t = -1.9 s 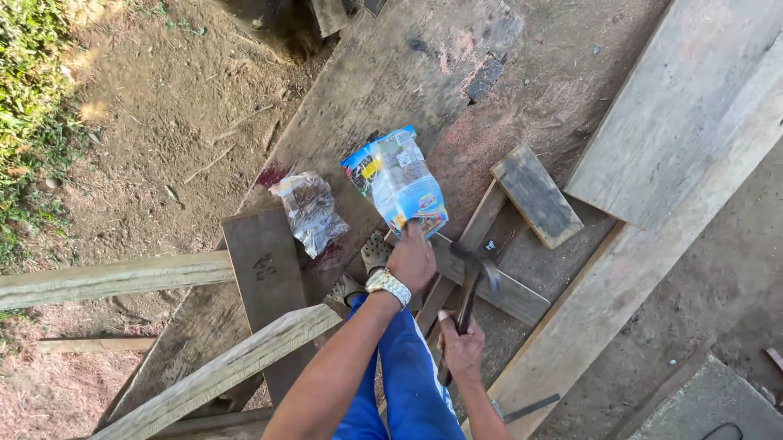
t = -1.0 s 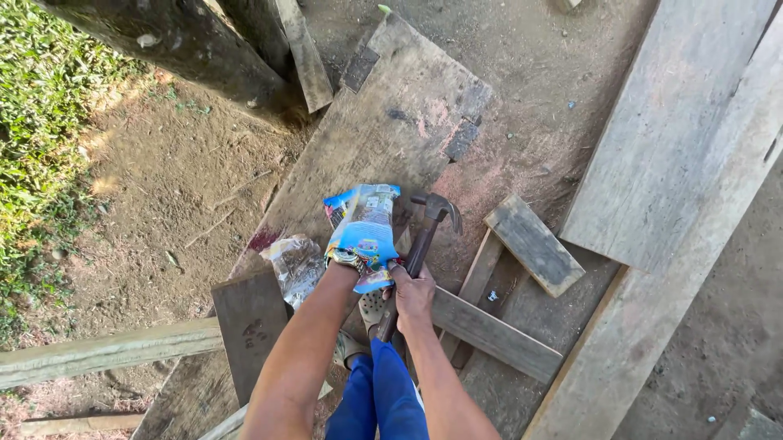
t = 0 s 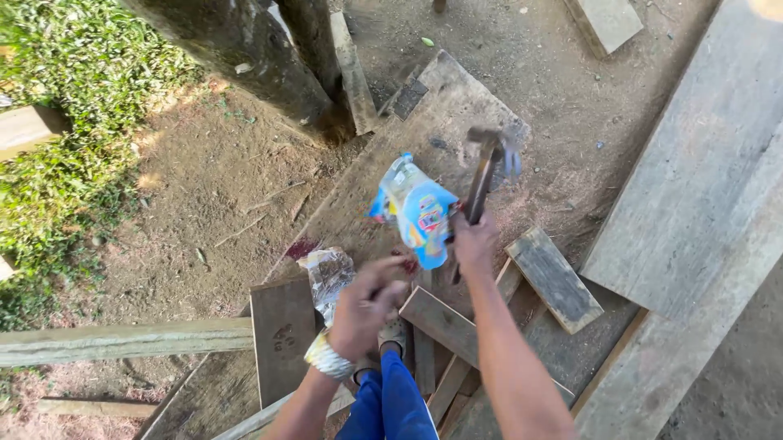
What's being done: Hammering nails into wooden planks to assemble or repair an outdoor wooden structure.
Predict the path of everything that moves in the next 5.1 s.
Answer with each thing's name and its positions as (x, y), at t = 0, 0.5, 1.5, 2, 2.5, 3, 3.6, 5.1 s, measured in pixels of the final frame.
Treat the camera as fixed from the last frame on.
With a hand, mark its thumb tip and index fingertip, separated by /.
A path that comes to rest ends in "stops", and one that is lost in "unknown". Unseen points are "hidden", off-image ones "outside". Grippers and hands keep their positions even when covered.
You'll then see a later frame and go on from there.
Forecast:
claw hammer: (480, 189) (534, 159) (366, 328) (366, 328) (314, 386) (302, 375) (293, 383) (259, 408)
long wooden beam with angled end: (259, 423) (259, 423) outside outside outside outside outside outside
metal nail: hidden (223, 381) (246, 408) hidden hidden hidden (231, 393) (231, 390)
left hand: (395, 288)/(396, 271) (227, 391)/(229, 381) (254, 402)/(250, 398) (224, 400)/(217, 395) outside outside (238, 385)/(231, 384) (232, 383)/(231, 382)
right hand: (456, 213)/(460, 207) (505, 169)/(519, 150) (351, 352)/(357, 347) (347, 355)/(356, 346) (319, 418)/(332, 405) (311, 403)/(328, 387) (300, 414)/(323, 413) outside

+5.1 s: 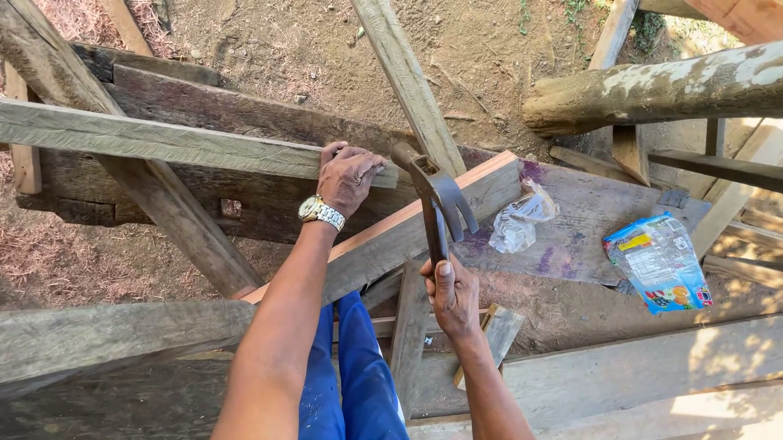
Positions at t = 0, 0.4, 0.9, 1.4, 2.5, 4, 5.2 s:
claw hammer: (436, 222) (431, 222) (423, 216) (457, 238) (470, 214) (425, 209) (447, 326)
long wooden beam with angled end: (165, 142) (164, 141) (163, 136) (161, 133) (150, 128) (138, 115) (159, 170)
left hand: (376, 165)/(381, 165) (376, 164)/(382, 164) (374, 165)/(383, 162) (376, 163)/(384, 160) (358, 164)/(374, 130) (364, 163)/(379, 131) (153, 146)/(96, 190)
right hand: (443, 262)/(426, 274) (440, 262)/(424, 274) (432, 253)/(424, 269) (454, 274)/(434, 268) (473, 276)/(450, 269) (438, 249)/(437, 266) (449, 350)/(435, 372)

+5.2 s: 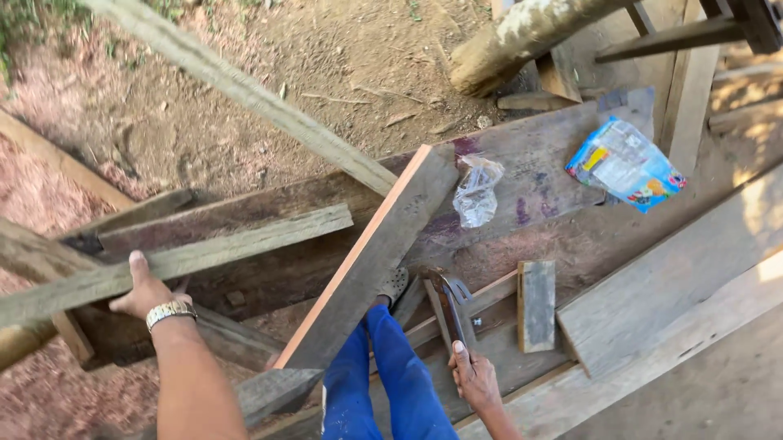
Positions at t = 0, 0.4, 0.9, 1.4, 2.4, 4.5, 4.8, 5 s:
claw hammer: (451, 320) (487, 296) (438, 381) (393, 408) (515, 300) (457, 200) (457, 200) (467, 189)
long wooden beam with angled end: (153, 268) (149, 277) (193, 343) (214, 348) (180, 254) (229, 203) (281, 155) (290, 131)
left hand: (137, 251)/(111, 301) (135, 277)/(133, 264) (190, 365)/(131, 345) (195, 379)/(130, 357) (146, 296)/(13, 241) unknown
right hand: (458, 344)/(454, 369) (467, 332)/(468, 336) (449, 427)/(447, 405) (424, 434)/(420, 415) (490, 350)/(489, 344) (437, 190)/(437, 184) (436, 192)/(436, 186) (443, 184)/(443, 180)

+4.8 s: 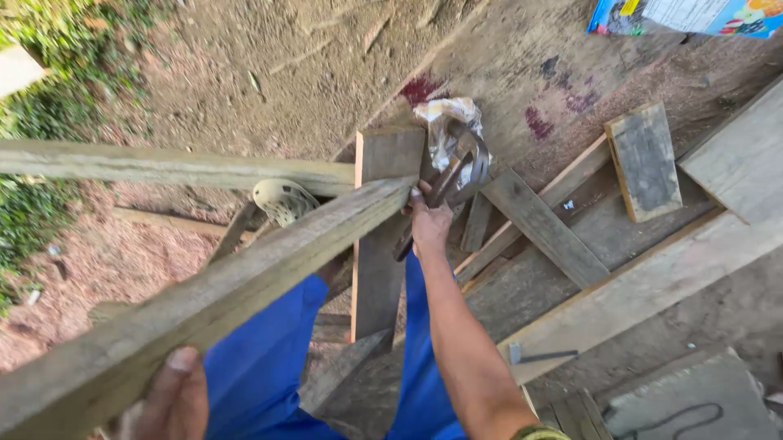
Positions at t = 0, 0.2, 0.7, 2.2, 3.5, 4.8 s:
claw hammer: (443, 186) (448, 170) (442, 170) (443, 168) (448, 157) (446, 153)
long wooden beam with angled end: (196, 308) (191, 286) (175, 261) (171, 262) (156, 240) (159, 228)
left hand: (192, 345)/(187, 346) (174, 332)/(143, 312) (174, 304)/(138, 284) (173, 290)/(139, 269) (346, 292)/(323, 259) (360, 183)/(357, 153)
right hand: (414, 191)/(415, 180) (416, 181)/(419, 172) (415, 182)/(417, 172) (419, 170)/(421, 162) (418, 165)/(423, 156) (419, 157)/(422, 149)

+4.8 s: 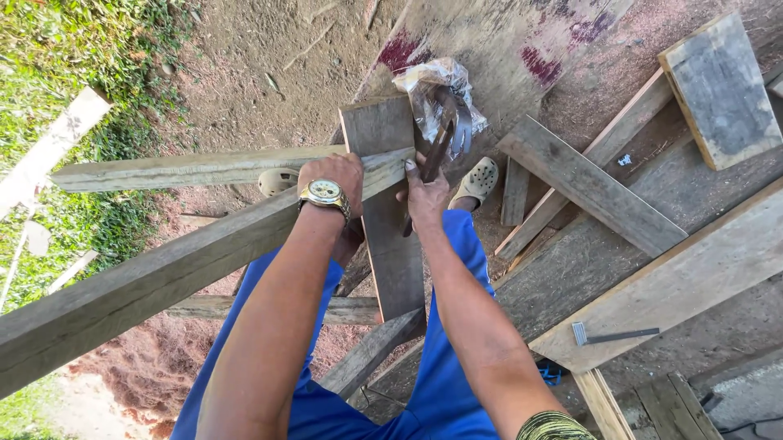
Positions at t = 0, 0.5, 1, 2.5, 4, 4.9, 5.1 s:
claw hammer: (437, 152) (438, 145) (450, 222) (494, 259) (439, 209) (485, 277) (429, 205)
long wooden beam with angled end: (171, 269) (168, 264) (174, 259) (167, 255) (165, 244) stops
left hand: (350, 197)/(343, 169) (355, 206)/(343, 168) (350, 203)/(340, 169) (345, 196)/(336, 163) (341, 197)/(334, 163) (337, 195)/(329, 163) (336, 200)/(328, 161)
right hand: (409, 161)/(413, 153) (408, 160)/(412, 152) (428, 234)/(428, 226) (431, 247)/(431, 265) (418, 236)/(421, 251) (426, 245)/(425, 259) (406, 232)/(410, 245)

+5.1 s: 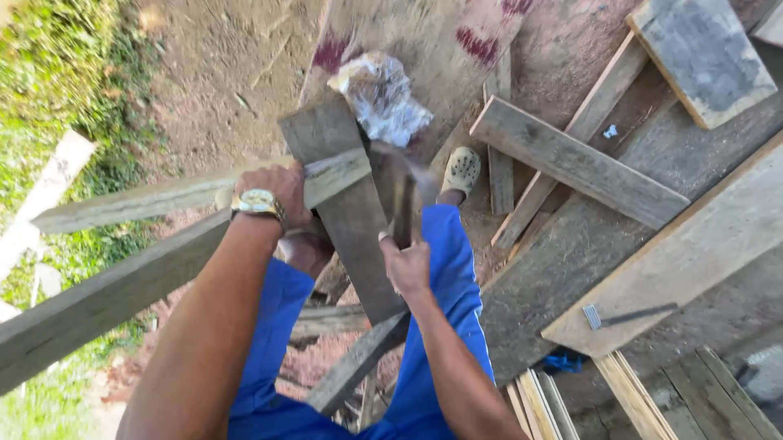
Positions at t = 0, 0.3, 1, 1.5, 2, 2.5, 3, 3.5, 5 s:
claw hammer: (404, 205) (420, 229) (455, 241) (416, 239) (385, 201) (421, 209) (461, 253) (386, 202) (436, 282)
long wooden beam with angled end: (128, 275) (130, 280) (133, 279) (135, 288) (133, 292) (134, 290) (133, 291) (131, 281) hidden
left hand: (305, 212)/(293, 173) (303, 208)/(292, 175) (304, 210)/(290, 177) (301, 213)/(291, 180) (303, 212)/(292, 182) (304, 204)/(290, 178) (302, 208)/(289, 177) (299, 209)/(285, 178) (438, 39)/outside
right hand: (383, 236)/(389, 249) (388, 245)/(391, 260) (392, 241)/(391, 251) (383, 242)/(390, 253) (384, 233)/(387, 245) (391, 237)/(393, 248) (389, 234)/(394, 246) (385, 241)/(391, 253) (433, 319)/(441, 320)

